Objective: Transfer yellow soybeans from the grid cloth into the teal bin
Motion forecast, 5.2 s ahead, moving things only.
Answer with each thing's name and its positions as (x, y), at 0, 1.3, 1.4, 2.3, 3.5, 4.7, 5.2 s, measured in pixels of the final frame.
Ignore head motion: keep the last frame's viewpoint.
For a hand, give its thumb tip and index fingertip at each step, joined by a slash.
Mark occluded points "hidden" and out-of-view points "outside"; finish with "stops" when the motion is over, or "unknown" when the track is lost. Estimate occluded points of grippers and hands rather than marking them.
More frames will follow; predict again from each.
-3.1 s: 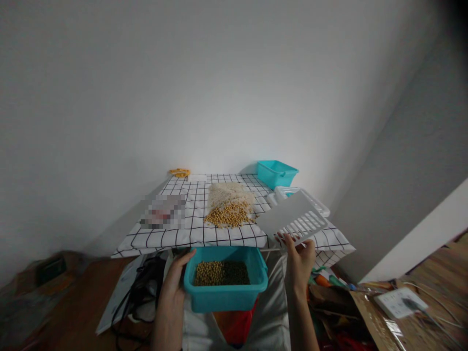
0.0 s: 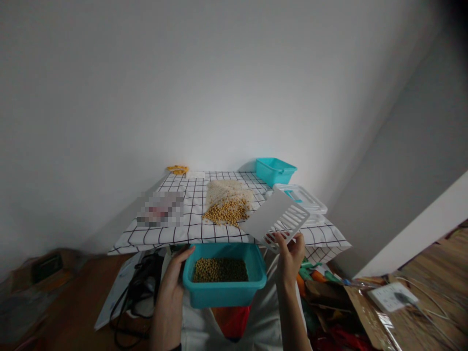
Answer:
white slotted plastic scraper: (275, 217) (260, 212) (258, 212) (254, 214) (261, 214) (260, 215) (255, 213)
right hand: (277, 233)/(284, 237) (261, 231)/(268, 233) (260, 231)/(267, 233) (261, 231)/(267, 234) (263, 232)/(270, 233) (263, 231)/(269, 232) (255, 230)/(263, 233)

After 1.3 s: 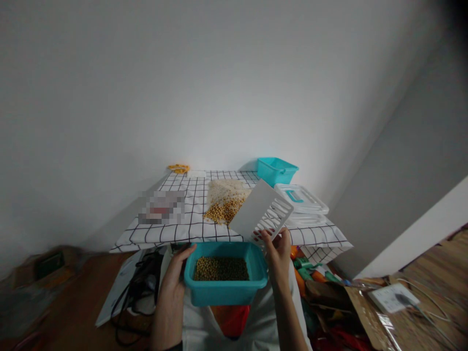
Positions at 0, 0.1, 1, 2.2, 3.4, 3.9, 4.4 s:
white slotted plastic scraper: (261, 212) (259, 212) (255, 214) (262, 213) (261, 215) (256, 212) (248, 217)

